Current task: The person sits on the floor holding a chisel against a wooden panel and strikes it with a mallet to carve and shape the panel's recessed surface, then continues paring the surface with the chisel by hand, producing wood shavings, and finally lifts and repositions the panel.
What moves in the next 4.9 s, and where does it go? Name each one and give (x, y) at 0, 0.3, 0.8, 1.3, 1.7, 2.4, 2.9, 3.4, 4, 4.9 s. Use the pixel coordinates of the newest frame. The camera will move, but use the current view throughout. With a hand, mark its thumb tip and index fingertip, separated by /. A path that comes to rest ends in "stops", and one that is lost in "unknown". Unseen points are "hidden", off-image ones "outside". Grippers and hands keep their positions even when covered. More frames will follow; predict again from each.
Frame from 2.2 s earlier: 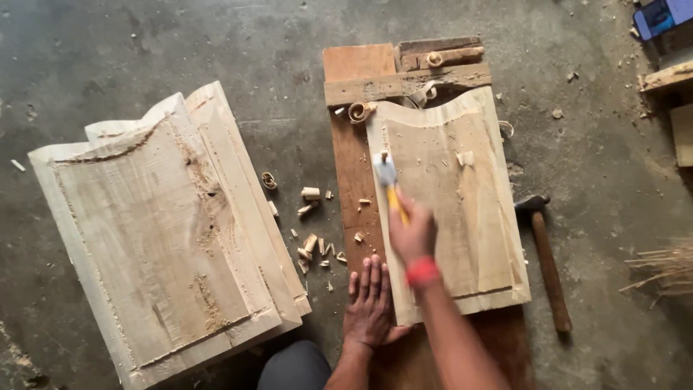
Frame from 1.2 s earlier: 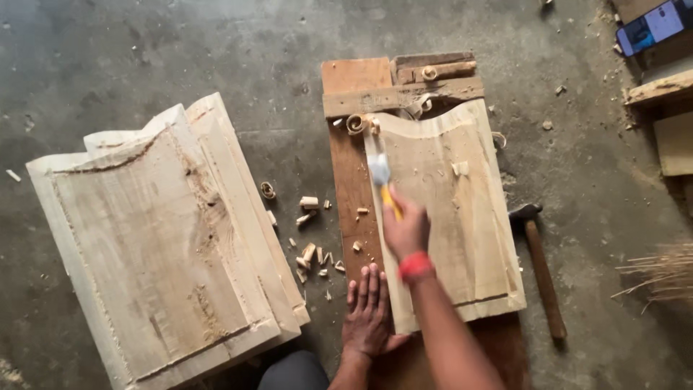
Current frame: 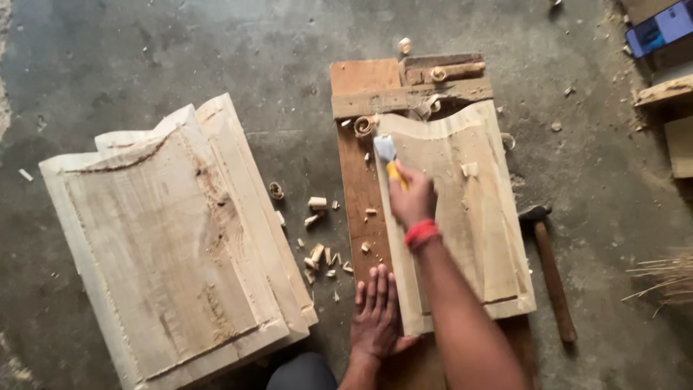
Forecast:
yellow-handled chisel: (392, 168) (391, 171) (394, 179) (425, 129) (375, 89) (577, 150) (535, 219) (583, 266) (493, 284) (532, 284)
carved wooden panel with curved top: (454, 216) (453, 216) (453, 217) (454, 218) (443, 219) (450, 222) (456, 220) (496, 231) (414, 229) (419, 214)
left hand: (420, 335)/(387, 274) (421, 333)/(386, 275) (418, 330)/(385, 274) (422, 337)/(388, 274) (430, 335)/(392, 272) (425, 339)/(387, 276) (441, 305)/(385, 269) (474, 282)/(485, 270) (377, 277)/(364, 291) (429, 271)/(404, 235)
right hand: (394, 181)/(400, 168) (395, 188)/(400, 176) (395, 179)/(399, 166) (412, 142)/(448, 122) (353, 98)/(380, 86) (552, 156)/(568, 162) (525, 215)/(521, 217) (593, 268)/(544, 252) (487, 294)/(494, 270) (518, 296)/(519, 288)

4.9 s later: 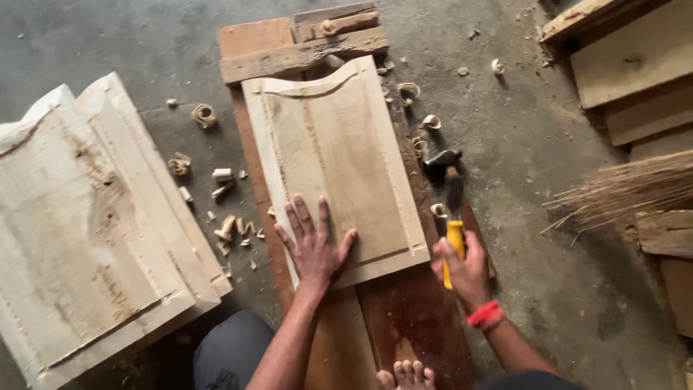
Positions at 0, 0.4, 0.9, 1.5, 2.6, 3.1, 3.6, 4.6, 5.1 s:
yellow-handled chisel: (455, 227) (434, 290) (431, 302) (428, 300) (427, 297) (428, 294) (433, 293) (427, 296) (440, 283)
left hand: (356, 230)/(322, 196) (353, 215)/(316, 179) stops
right hand: (441, 241)/(445, 235) (436, 317)/(442, 285) (432, 321)/(438, 295) (429, 321)/(435, 298) (427, 318)/(434, 297) (426, 305)/(432, 285) (436, 317)/(442, 293) (428, 318)/(433, 299) (444, 305)/(448, 282)

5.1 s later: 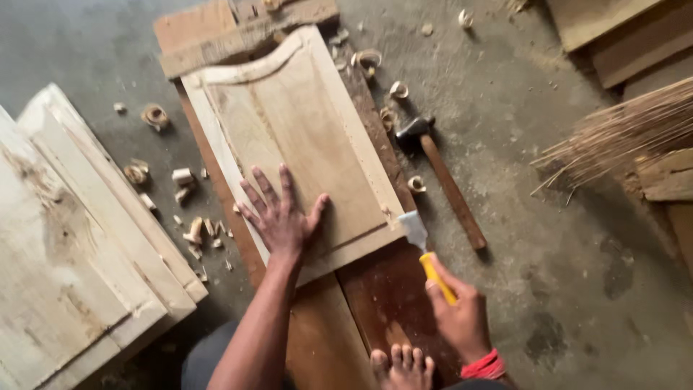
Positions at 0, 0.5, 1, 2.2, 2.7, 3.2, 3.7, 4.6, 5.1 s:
yellow-handled chisel: (426, 258) (416, 256) (417, 256) (415, 247) (390, 198) (406, 232) (417, 258) (430, 242) (422, 249)
left hand: (326, 199)/(280, 165) (324, 199)/(278, 165) (328, 201)/(281, 166) (328, 199)/(281, 165) (328, 199)/(280, 165) (328, 202)/(280, 167) (327, 202)/(281, 167) (312, 197)/(245, 168) (312, 186)/(243, 161)
right hand: (432, 280)/(435, 255) (424, 282)/(426, 259) (425, 280)/(428, 258) (422, 269)/(425, 246) (399, 226)/(399, 202) (409, 252)/(411, 229) (422, 278)/(425, 255) (437, 265)/(440, 237) (428, 273)/(424, 249)

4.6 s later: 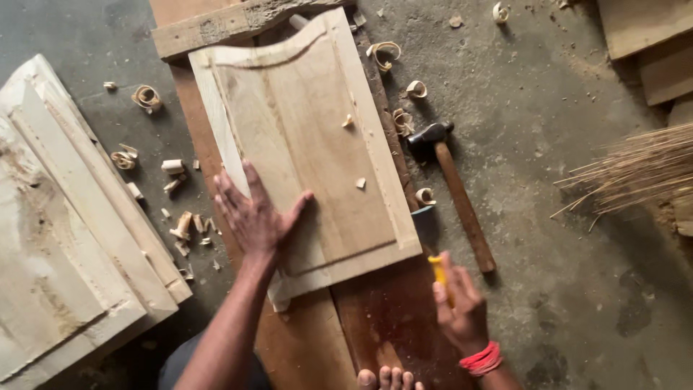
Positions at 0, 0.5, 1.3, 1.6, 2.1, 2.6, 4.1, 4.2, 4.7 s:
yellow-handled chisel: (434, 258) (424, 265) (431, 270) (432, 260) (431, 240) (432, 233) (427, 217) (436, 240) (424, 212)
right hand: (439, 283)/(446, 253) (429, 291)/(427, 267) (433, 282)/(431, 262) (438, 277)/(435, 252) (445, 269)/(437, 247) (449, 259)/(440, 239) (441, 248)/(432, 225) (445, 253)/(436, 232) (439, 246)/(429, 220)

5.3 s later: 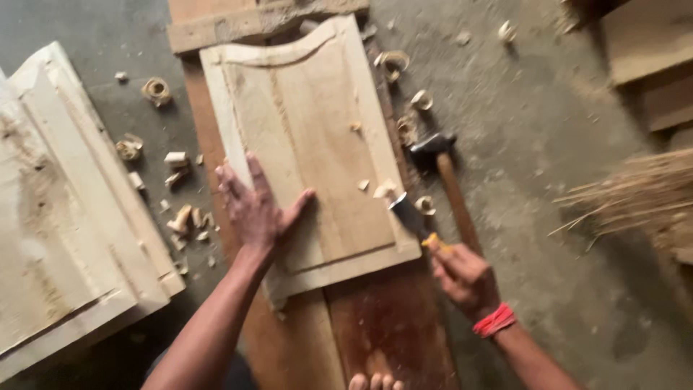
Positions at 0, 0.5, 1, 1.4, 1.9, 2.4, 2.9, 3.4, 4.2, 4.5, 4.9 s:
yellow-handled chisel: (428, 238) (419, 215) (418, 216) (422, 221) (430, 229) (411, 197) (425, 219) (413, 188) (409, 189) (403, 167) (412, 195)
right hand: (435, 252)/(422, 225) (433, 244)/(427, 222) (429, 244)/(424, 219) (435, 247)/(428, 224) (438, 242)/(430, 222) (427, 231)/(423, 216) (428, 230)/(422, 207) (425, 217)/(418, 194) (419, 213)/(414, 192) (415, 195)/(409, 171) (424, 218)/(418, 195)

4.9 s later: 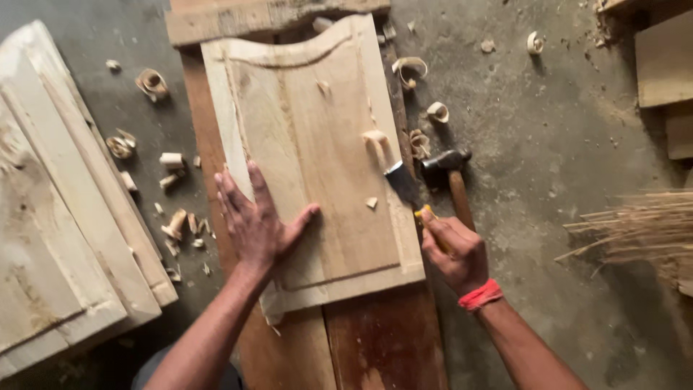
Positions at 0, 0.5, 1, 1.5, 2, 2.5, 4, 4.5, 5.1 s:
yellow-handled chisel: (420, 210) (419, 200) (418, 186) (418, 199) (414, 185) (407, 164) (412, 168) (401, 121) (398, 115)
right hand: (431, 235)/(426, 212) (425, 220)/(420, 196) (425, 215)/(422, 190) (424, 212)/(421, 193) (418, 194)/(416, 177) (415, 193)/(413, 168) (414, 174)/(411, 149) (406, 149)/(404, 127) (399, 121)/(397, 94)

